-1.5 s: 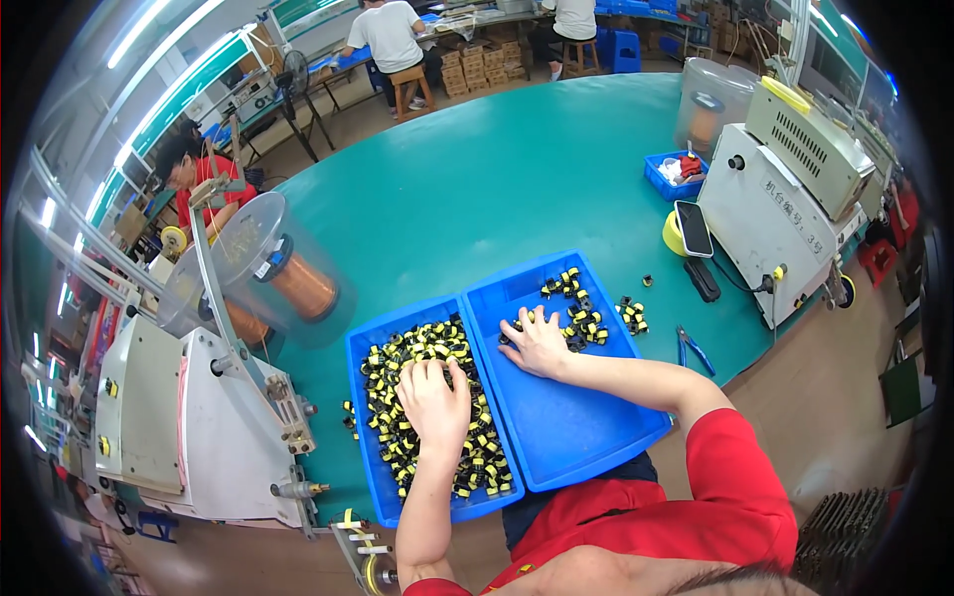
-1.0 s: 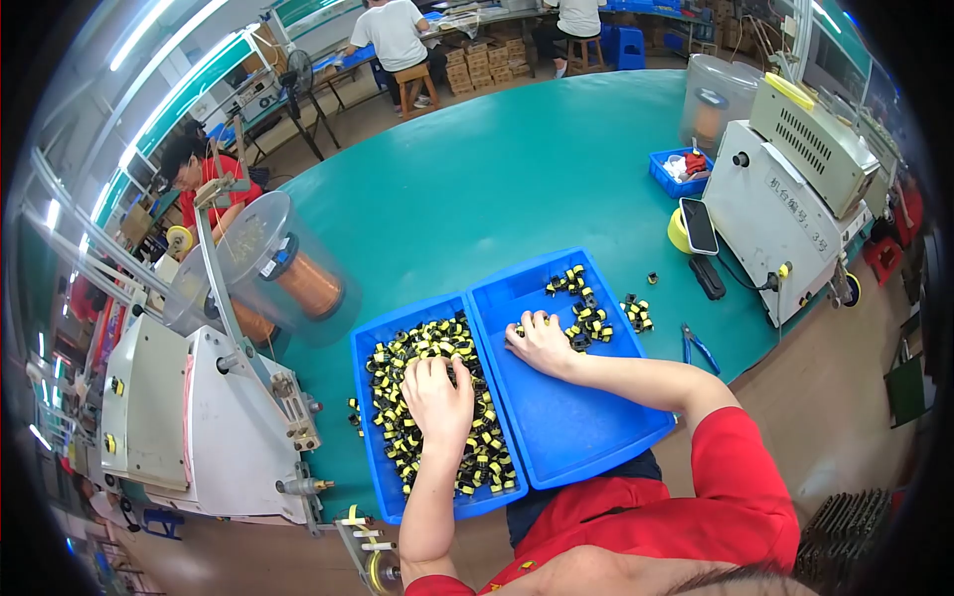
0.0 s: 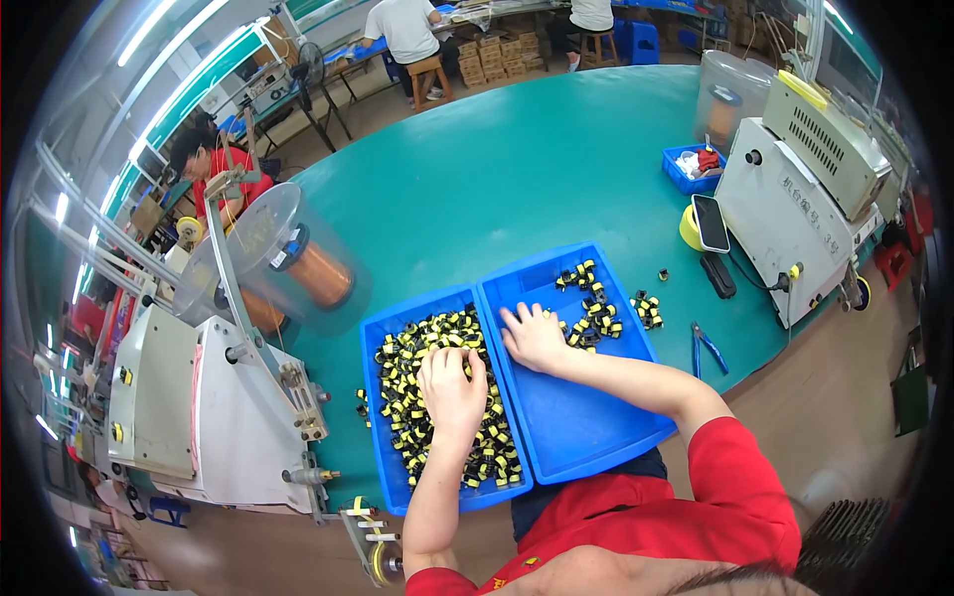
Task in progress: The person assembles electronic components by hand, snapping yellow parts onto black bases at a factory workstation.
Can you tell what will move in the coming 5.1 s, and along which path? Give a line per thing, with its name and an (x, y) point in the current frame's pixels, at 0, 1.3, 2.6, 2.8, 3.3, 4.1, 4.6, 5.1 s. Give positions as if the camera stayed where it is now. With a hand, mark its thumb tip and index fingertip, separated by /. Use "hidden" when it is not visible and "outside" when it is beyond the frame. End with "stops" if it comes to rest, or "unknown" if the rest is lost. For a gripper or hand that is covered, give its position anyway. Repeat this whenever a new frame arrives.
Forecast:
handful of yellow and black bobbins: hidden hidden (560, 386) (562, 381) stops
right hand: (509, 331)/(511, 311) (520, 333)/(523, 307) (532, 354)/(526, 378) (544, 352)/(524, 367) (556, 350)/(536, 358) (563, 334)/(531, 340) (559, 343)/(537, 352) (556, 339)/(532, 352)

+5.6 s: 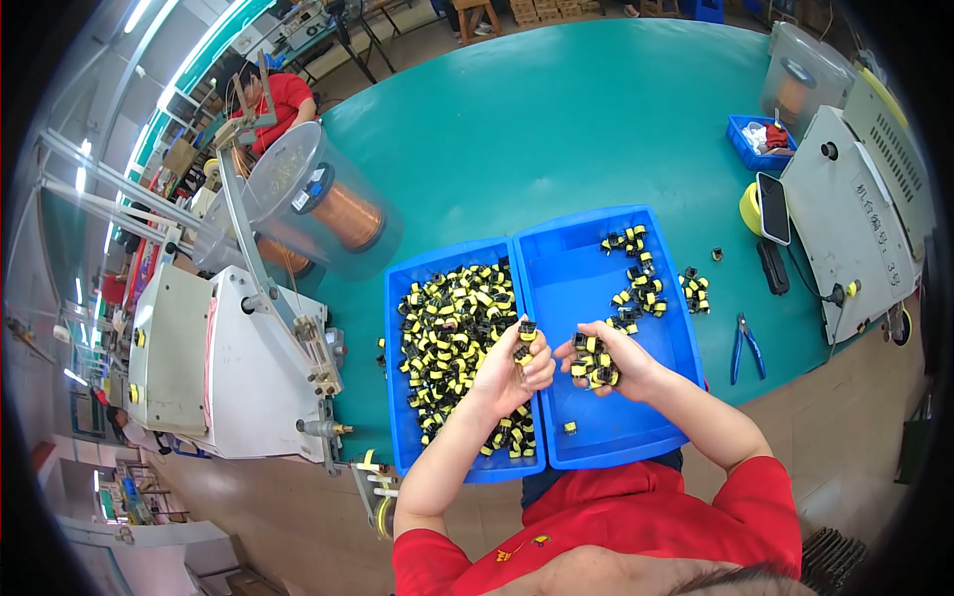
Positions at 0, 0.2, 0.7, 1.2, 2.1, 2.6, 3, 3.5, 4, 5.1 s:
left hand: (520, 318)/(529, 351) (516, 317)/(538, 345) (557, 344)/(553, 332) (466, 306)/(461, 296) (531, 329)/(542, 303) (526, 323)/(543, 304) (565, 348)/(564, 326) (529, 321)/(558, 315) (542, 330)/(551, 328) (548, 343)/(550, 323)
right hand: (582, 324)/(559, 350) (581, 326)/(561, 362) (577, 325)/(556, 359) (582, 324)/(567, 351) (579, 331)/(555, 344) (584, 323)/(558, 340) (589, 315)/(565, 326) (590, 310)/(573, 323) (585, 320)/(563, 326) (591, 311)/(568, 316)

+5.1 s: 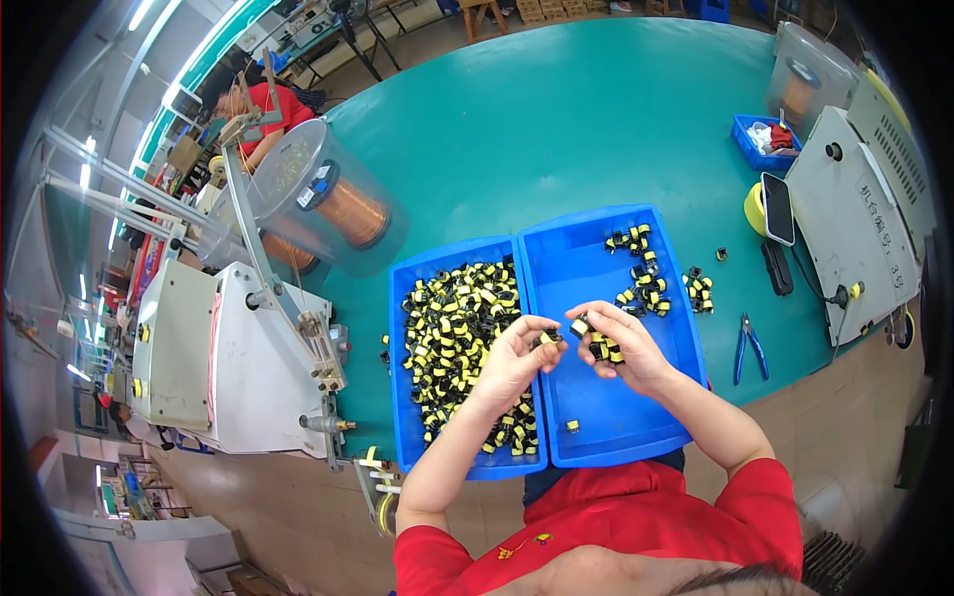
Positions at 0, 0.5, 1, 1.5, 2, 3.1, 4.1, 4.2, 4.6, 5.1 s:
handful of yellow and black bobbins: (601, 344) (599, 349) (600, 351) (590, 354) (596, 351) (581, 341) (587, 356) (586, 356) hidden hidden
yellow-taped black bobbin: hidden hidden hidden hidden hidden hidden (594, 364) (591, 366) (586, 354) (571, 343)
left hand: (551, 341)/(553, 321) (515, 332)/(507, 309) (530, 321)/(555, 314) (486, 317)/(488, 308) (575, 366)/(566, 338) (499, 319)/(493, 322) (492, 314)/(488, 308) (522, 324)/(514, 309) (535, 339)/(546, 320) (541, 340)/(532, 323)
right hand: (594, 309)/(572, 314) (586, 317)/(566, 320) (592, 324)/(566, 323) (589, 327)/(559, 334) (591, 330)/(565, 325) (565, 356)/(558, 334) (583, 326)/(561, 320) (582, 326)/(556, 320) (584, 334)/(560, 324) (575, 330)/(553, 313)

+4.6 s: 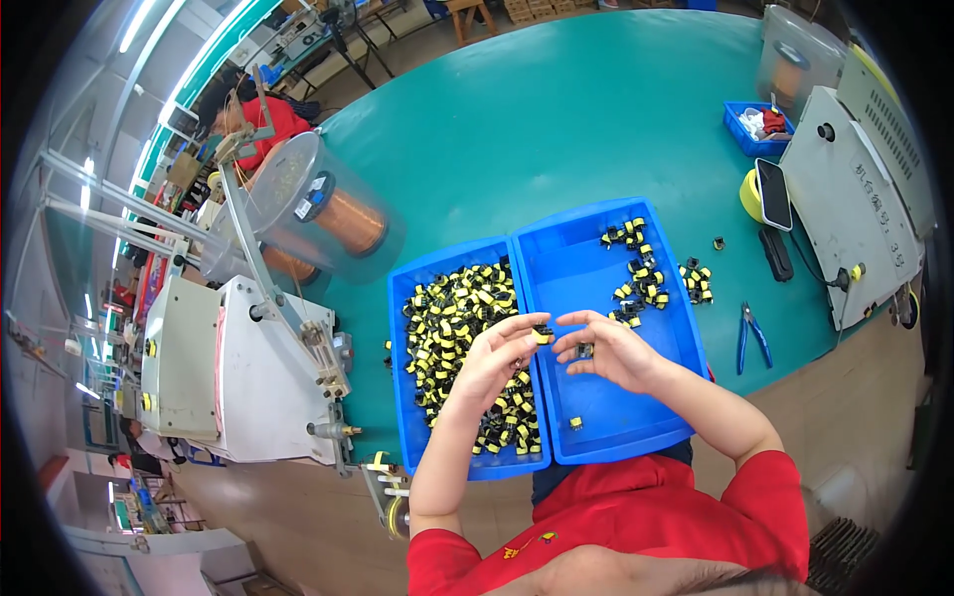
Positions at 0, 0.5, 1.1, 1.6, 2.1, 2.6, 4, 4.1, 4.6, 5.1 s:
yellow-taped black bobbin: (584, 350) (569, 341) (558, 339) (554, 341) (553, 343) (553, 345) (569, 343) stops
left hand: (533, 338)/(543, 318) (538, 339)/(529, 322) (557, 353)/(550, 329) (555, 353)/(556, 328) (452, 324)/(443, 297) (538, 332)/(561, 322) (569, 354)/(574, 326) (568, 352)/(569, 325) (567, 347)/(571, 327) (564, 343)/(581, 327)
right hand: (581, 330)/(558, 322) (571, 327)/(550, 311) (573, 328)/(545, 317) (568, 334)/(558, 321) (672, 262)/(667, 258) (697, 347)/(707, 339) (589, 347)/(595, 345) (589, 348)/(596, 346) (591, 350)/(600, 355) (590, 355)/(598, 362)

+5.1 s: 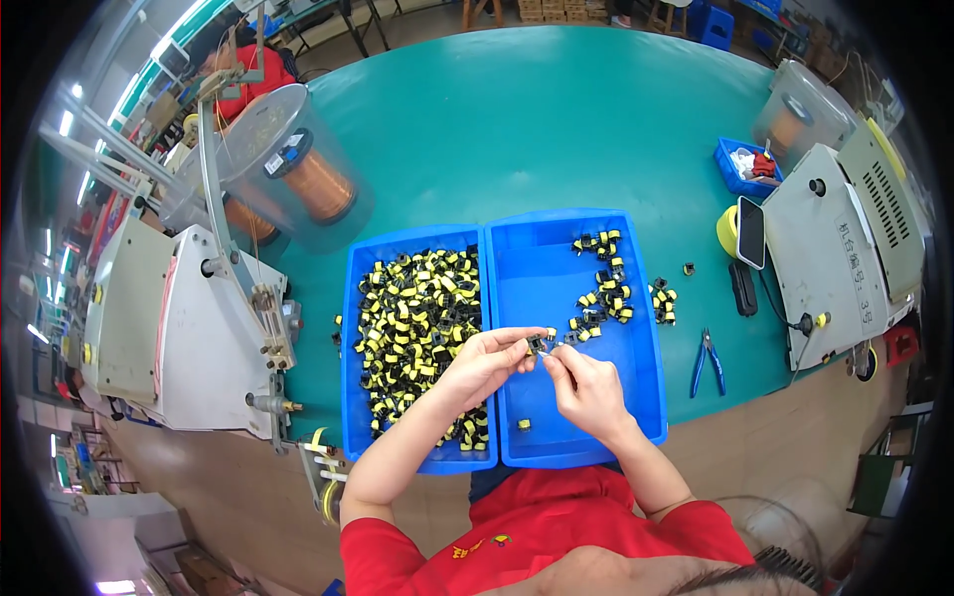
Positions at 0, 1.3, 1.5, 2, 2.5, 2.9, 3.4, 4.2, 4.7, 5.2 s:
left hand: (526, 343)/(543, 330) (527, 340)/(541, 325) (528, 340)/(542, 326) (530, 343)/(545, 334) (533, 356)/(526, 336) (536, 364)/(532, 346) (531, 363)/(536, 352) (531, 354)/(541, 336) (535, 360)/(539, 338) (536, 364)/(542, 348)

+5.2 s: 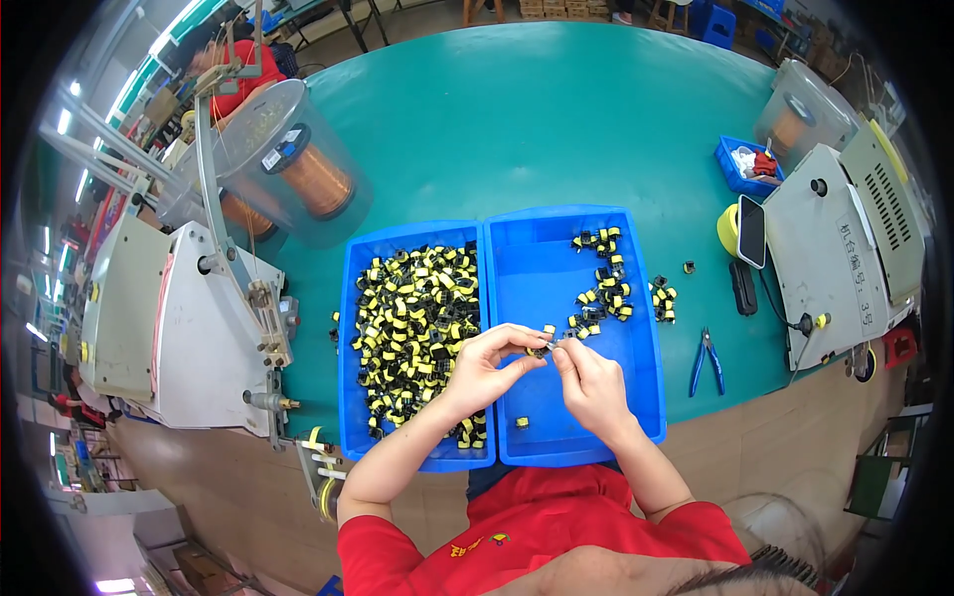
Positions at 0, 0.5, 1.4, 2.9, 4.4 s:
right hand: (560, 351)/(559, 352) (569, 346)/(567, 347) (559, 353)/(560, 351) (555, 359)/(552, 367) (586, 335)/(578, 333)

